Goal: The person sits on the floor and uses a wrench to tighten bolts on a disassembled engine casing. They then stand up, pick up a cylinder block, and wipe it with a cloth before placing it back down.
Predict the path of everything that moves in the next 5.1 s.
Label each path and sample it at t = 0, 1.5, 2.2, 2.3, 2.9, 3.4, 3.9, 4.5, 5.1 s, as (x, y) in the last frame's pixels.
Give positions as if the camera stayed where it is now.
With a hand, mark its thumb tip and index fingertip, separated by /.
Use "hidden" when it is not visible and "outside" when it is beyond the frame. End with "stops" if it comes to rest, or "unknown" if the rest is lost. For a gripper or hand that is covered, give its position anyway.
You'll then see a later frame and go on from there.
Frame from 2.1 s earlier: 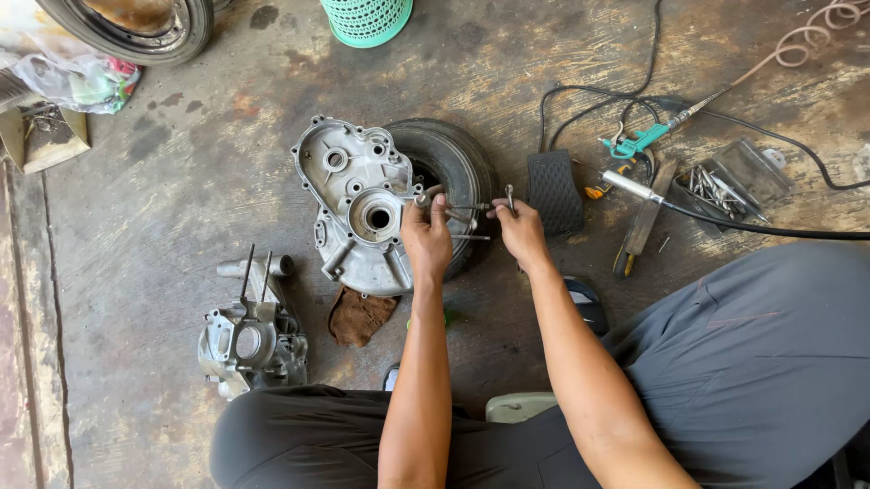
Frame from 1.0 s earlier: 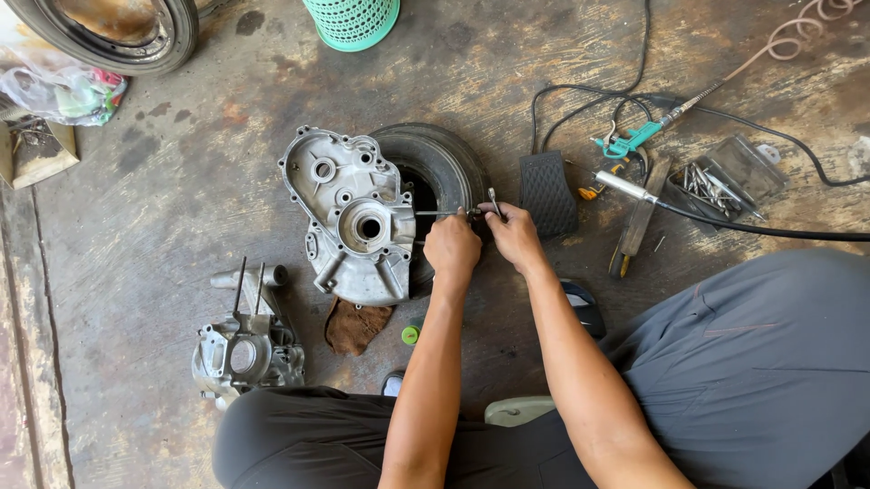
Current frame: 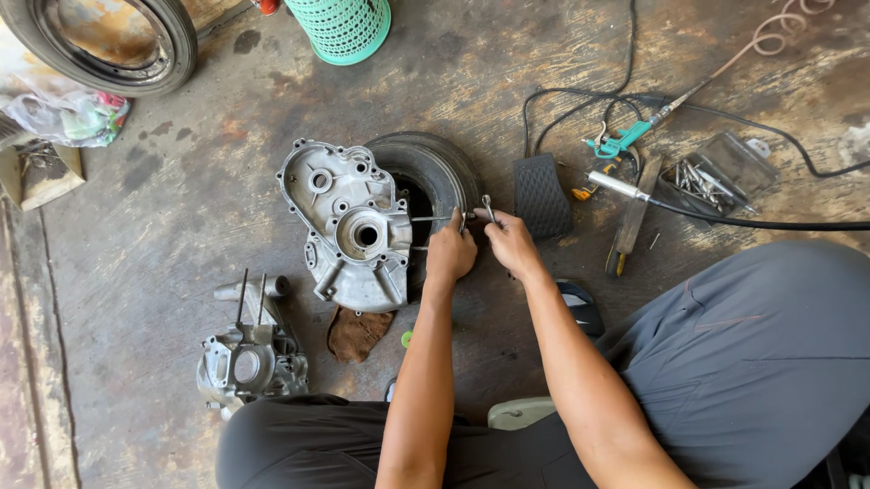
silver offset ring wrench: (495, 224) (492, 239) (485, 243) (484, 241) (498, 245) (502, 244) (500, 236) (507, 232) (507, 235)
silver combination wrench: (461, 227) (467, 229) (472, 236) (473, 235) (480, 231) (486, 233) stops
left hand: (464, 234)/(457, 213) (473, 227)/(471, 207) (477, 231)/(471, 211) (478, 232)/(468, 208) (479, 231)/(479, 231) (487, 229)/(487, 238) (481, 226)/(488, 238) (487, 227)/(493, 235) (488, 238)/(489, 246)
right hand: (491, 231)/(477, 215) (493, 245)/(488, 218) (485, 252)/(485, 231) (484, 257)/(486, 245) (504, 268)/(505, 243) (504, 267)/(500, 248) (499, 251)/(497, 226) (497, 234)/(493, 240) (502, 243)/(508, 227)

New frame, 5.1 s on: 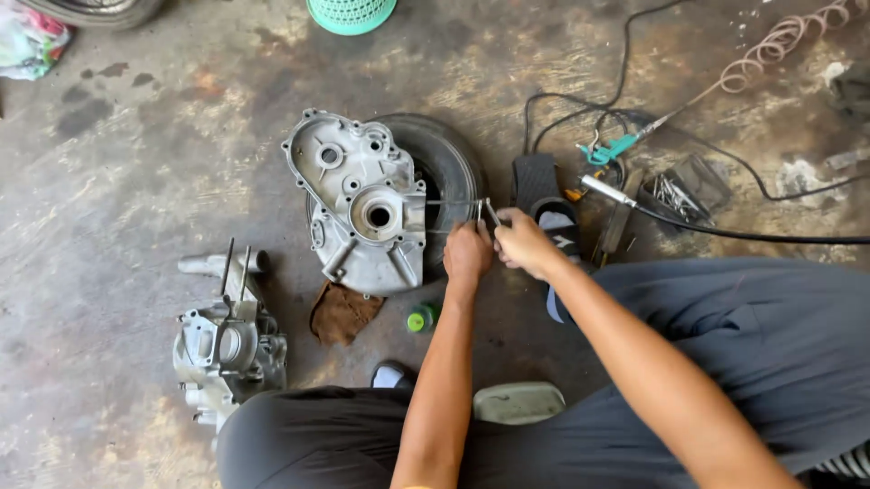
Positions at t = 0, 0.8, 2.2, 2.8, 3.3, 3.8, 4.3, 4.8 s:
silver offset ring wrench: (499, 224) (505, 204) (525, 206) (499, 234) stops
silver combination wrench: (478, 224) (394, 227) (442, 217) (444, 220) (468, 313) (470, 289) (473, 298) (473, 298)
left hand: (482, 225)/(478, 233) (437, 235)/(393, 238) (446, 221)/(439, 227) (445, 226)/(438, 222) (471, 315)/(462, 309) (466, 291)/(466, 293) (447, 245)/(430, 216) (421, 253)/(395, 212)
right hand: (496, 231)/(499, 216) (508, 182)/(492, 211) (527, 192)/(513, 197) (489, 240)/(489, 234) stops

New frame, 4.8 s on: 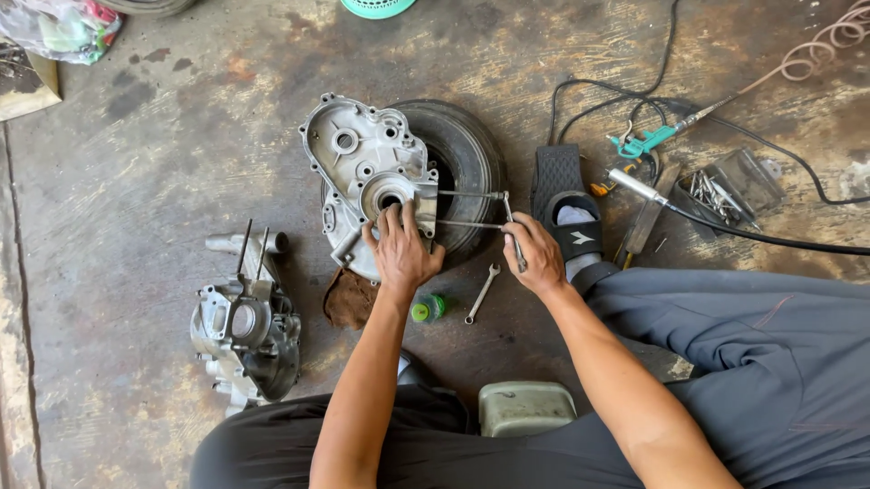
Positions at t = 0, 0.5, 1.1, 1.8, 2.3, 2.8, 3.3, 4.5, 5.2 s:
silver offset ring wrench: (514, 231) (513, 233) (509, 229) (521, 181) (515, 175) (562, 147) (540, 223) (527, 224) (527, 226)
left hand: (433, 245)/(409, 202) (438, 232)/(407, 195) (439, 231)/(410, 193) (439, 230)/(411, 194) (439, 230)/(410, 195) (445, 231)/(415, 193) (448, 230)/(418, 194) stops
right hand: (507, 236)/(503, 229) (507, 237)/(502, 229) (498, 235)/(499, 231) (510, 167)/(509, 195) (509, 146)/(512, 162) (534, 146)/(536, 157) (536, 238)/(551, 206) (531, 244)/(529, 219) (522, 246)/(527, 219)

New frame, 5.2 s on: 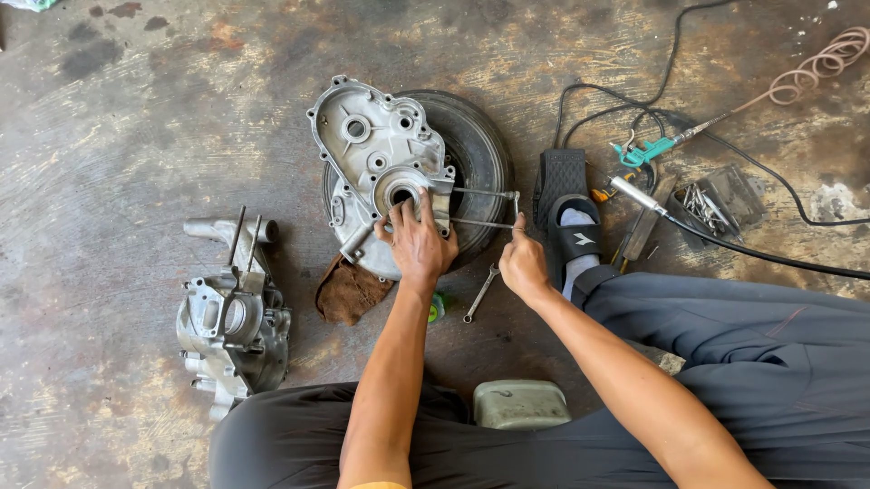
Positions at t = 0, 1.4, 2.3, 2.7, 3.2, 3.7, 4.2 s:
silver offset ring wrench: (518, 224) (526, 224) (517, 223) (520, 227) (519, 230) (526, 195) (522, 175)
right hand: (512, 243)/(518, 218) (526, 236)/(522, 213) (509, 240)/(511, 220) (518, 230)/(506, 234) (527, 224)/(509, 246) (528, 170)/(509, 202) (520, 159)/(506, 180)

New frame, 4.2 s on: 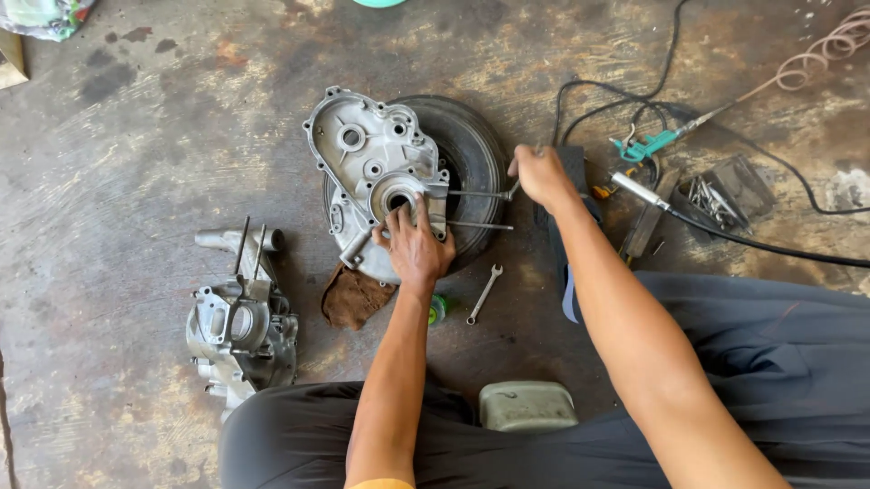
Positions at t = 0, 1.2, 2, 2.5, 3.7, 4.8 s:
silver offset ring wrench: (523, 174) (529, 221) (521, 218) (525, 209) (545, 185) (518, 230)
right hand: (520, 157)/(508, 179) (531, 215)/(517, 208) (517, 207)/(508, 210) (530, 188)/(514, 217) (552, 167)/(534, 188) (503, 236)/(505, 225)

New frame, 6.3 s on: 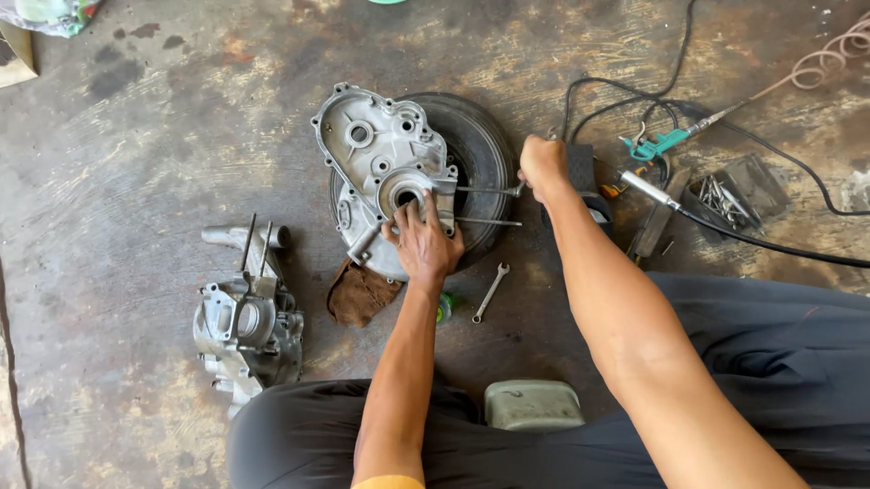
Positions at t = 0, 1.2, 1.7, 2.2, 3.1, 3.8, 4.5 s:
silver offset ring wrench: (531, 167) (551, 189) (540, 211) (526, 229) (518, 236) (519, 234) (528, 205)
left hand: (454, 227)/(424, 191) (452, 228)/(423, 190) (483, 233)/(471, 223) (441, 222)/(407, 203) (454, 231)/(415, 201) stops
right hand: (533, 143)/(524, 158) (549, 174)/(534, 191) (538, 196)/(528, 215) (521, 230)/(510, 221) (508, 236)/(508, 220) (520, 222)/(508, 244) (521, 186)/(514, 210)

